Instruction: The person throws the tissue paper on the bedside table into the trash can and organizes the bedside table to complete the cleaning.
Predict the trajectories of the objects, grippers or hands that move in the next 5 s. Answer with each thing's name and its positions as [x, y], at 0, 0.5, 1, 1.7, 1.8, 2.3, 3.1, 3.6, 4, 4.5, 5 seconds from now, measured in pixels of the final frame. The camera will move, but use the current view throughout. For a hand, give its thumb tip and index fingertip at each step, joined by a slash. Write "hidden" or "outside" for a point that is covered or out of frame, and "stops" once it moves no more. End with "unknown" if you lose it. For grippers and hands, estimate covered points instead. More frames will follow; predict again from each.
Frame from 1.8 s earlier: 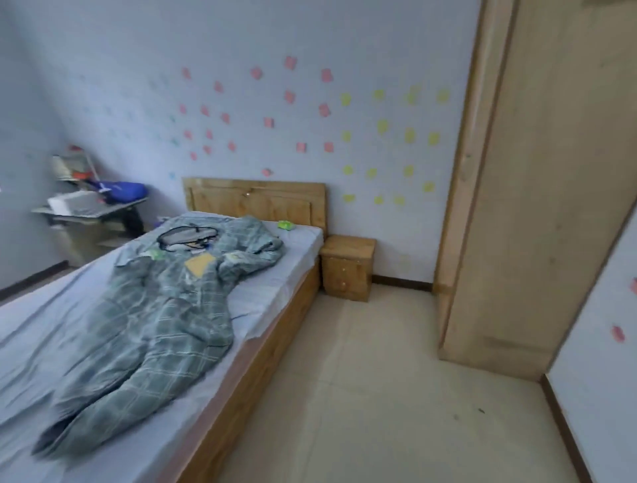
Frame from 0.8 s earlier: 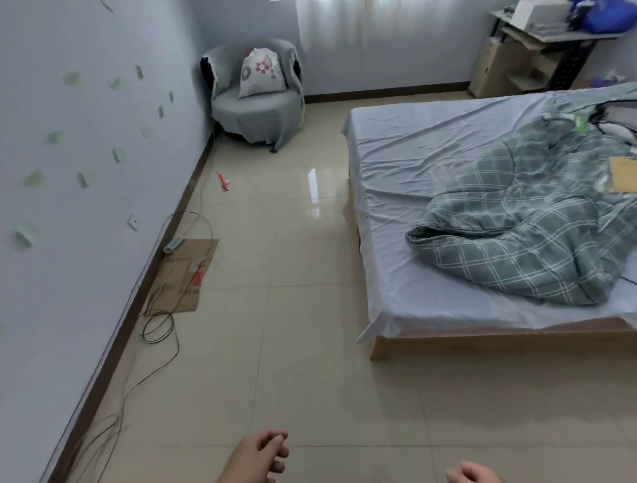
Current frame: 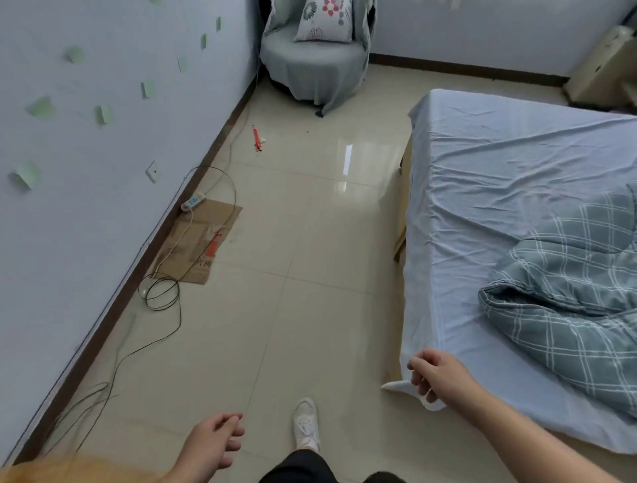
left hand: [234, 421]/[241, 423] [304, 207]/[312, 209] [280, 178]/[286, 179] [322, 63]/[327, 66] [333, 56]/[336, 59] [328, 53]/[332, 55] outside [417, 1]/[418, 4] outside outside/[561, 3] [592, 15]/[590, 18]
right hand: [415, 366]/[417, 378] [438, 324]/[439, 330] [408, 138]/[406, 144] [411, 126]/[409, 129] [417, 120]/[416, 123] [414, 23]/[412, 27] [437, 46]/[434, 48] [492, 6]/[490, 5] [513, 27]/[509, 29] [551, 50]/[545, 51] outside

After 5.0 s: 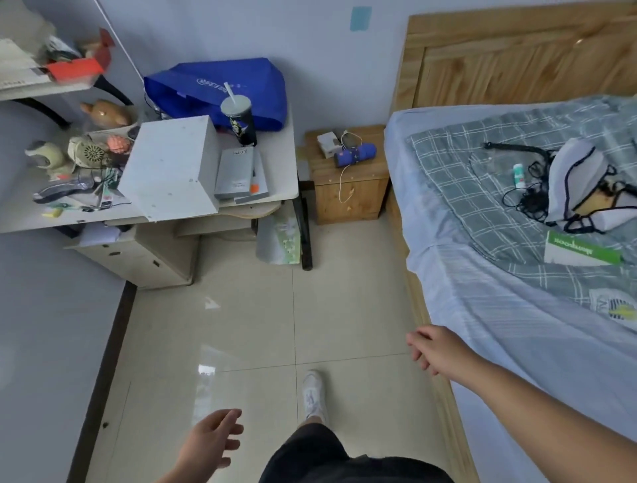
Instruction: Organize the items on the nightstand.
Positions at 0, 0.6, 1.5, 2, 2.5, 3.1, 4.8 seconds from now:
white tissue pack: [328, 143] [328, 143] [328, 143] [328, 143] [328, 141] [325, 144] [379, 122]
gray-brown glasses case: [344, 138] [344, 138] [344, 138] [344, 138] [344, 138] [341, 136] [378, 113]
left hand: [236, 415]/[242, 419] [305, 205]/[310, 210] [329, 128]/[333, 129] [335, 135]/[336, 138] [338, 137]/[320, 136] [335, 147]/[317, 136] [368, 123]/[369, 123]
right hand: [411, 339]/[411, 351] [449, 295]/[450, 305] [406, 134]/[407, 139] [374, 136]/[375, 142] [351, 133]/[352, 134] [341, 142]/[350, 139] [374, 118]/[377, 119]

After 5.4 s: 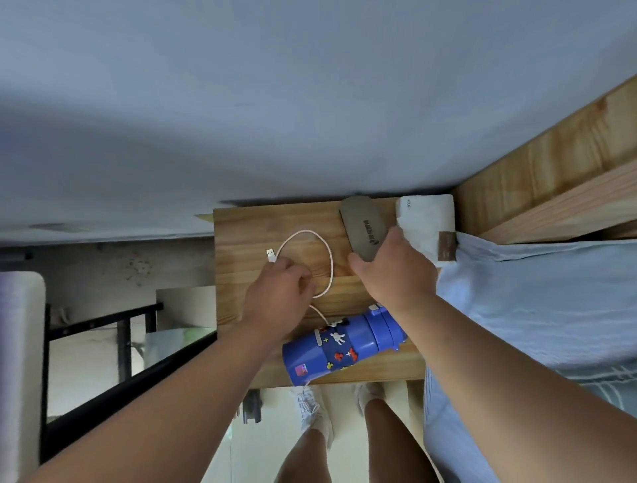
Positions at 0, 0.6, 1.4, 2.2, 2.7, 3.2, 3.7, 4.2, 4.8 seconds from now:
gray-brown glasses case: [364, 229] [375, 231] [386, 238] stops
blue water bottle: [344, 345] [353, 339] [331, 250] [353, 193] [357, 212] stops
white USB cable: [318, 284] [318, 323] [318, 323] [318, 323] [318, 323] [294, 324] [303, 386] hidden hidden
left hand: [313, 279]/[310, 276] [356, 348]/[340, 315] [357, 288]/[325, 242] [370, 223]/[341, 183] [288, 252]/[276, 241] [262, 302]/[260, 300] [290, 357]/[296, 347] unknown
right hand: [353, 253]/[387, 241] [368, 255]/[404, 206] [408, 256]/[398, 266] [391, 277]/[386, 281] [375, 303]/[368, 303] [346, 343]/[338, 342] [304, 427]/[309, 431] unknown

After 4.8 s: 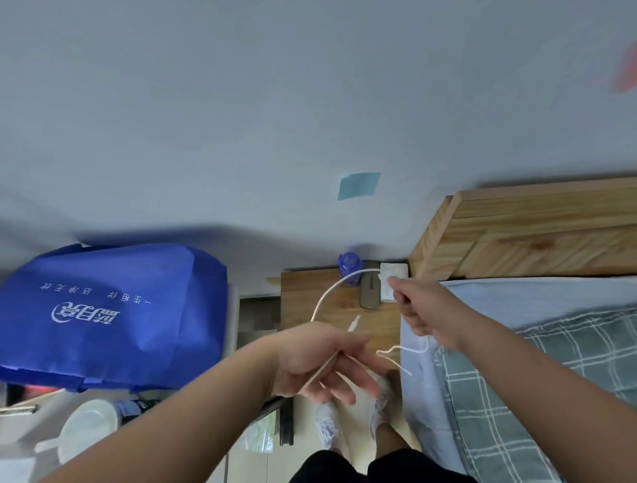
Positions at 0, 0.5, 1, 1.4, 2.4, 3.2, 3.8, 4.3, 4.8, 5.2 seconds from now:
white USB cable: [335, 285] [332, 291] [379, 329] [361, 309] [338, 315] [342, 332] [341, 324] [353, 299] [356, 313] [360, 303]
left hand: [368, 336]/[380, 377] [299, 256]/[312, 235] [393, 331]/[375, 374] [364, 270]/[372, 298] [332, 264]/[343, 285] [363, 299]/[372, 344] [361, 284]/[363, 304] [378, 286]/[382, 339] [342, 274]/[342, 320] [330, 271]/[342, 320]
right hand: [390, 281]/[408, 298] [383, 326]/[403, 362] [377, 309]/[387, 336] [362, 329]/[364, 353] [353, 347]/[354, 374] [371, 325]/[388, 341] [364, 334]/[339, 348] [367, 329]/[363, 341] [368, 319]/[361, 315] [368, 331]/[359, 344]

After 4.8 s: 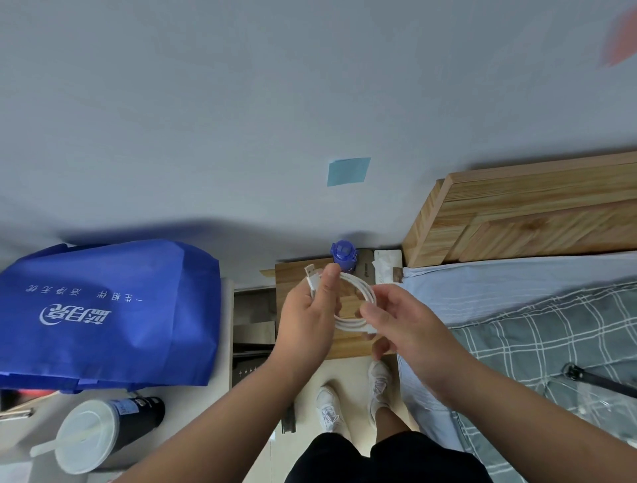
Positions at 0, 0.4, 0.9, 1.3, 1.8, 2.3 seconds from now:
white USB cable: [348, 301] [352, 290] [356, 308] [358, 318] [361, 316] [354, 313]
left hand: [334, 263]/[336, 308] [322, 260]/[336, 309] [333, 277]/[361, 314] [338, 282]/[363, 309] [350, 293]/[365, 309] [342, 316]/[336, 305]
right hand: [362, 307]/[354, 303] [362, 319]/[353, 332] [374, 325]/[353, 321] [353, 332]/[343, 325] [370, 313]/[366, 314] [366, 323]/[368, 314]

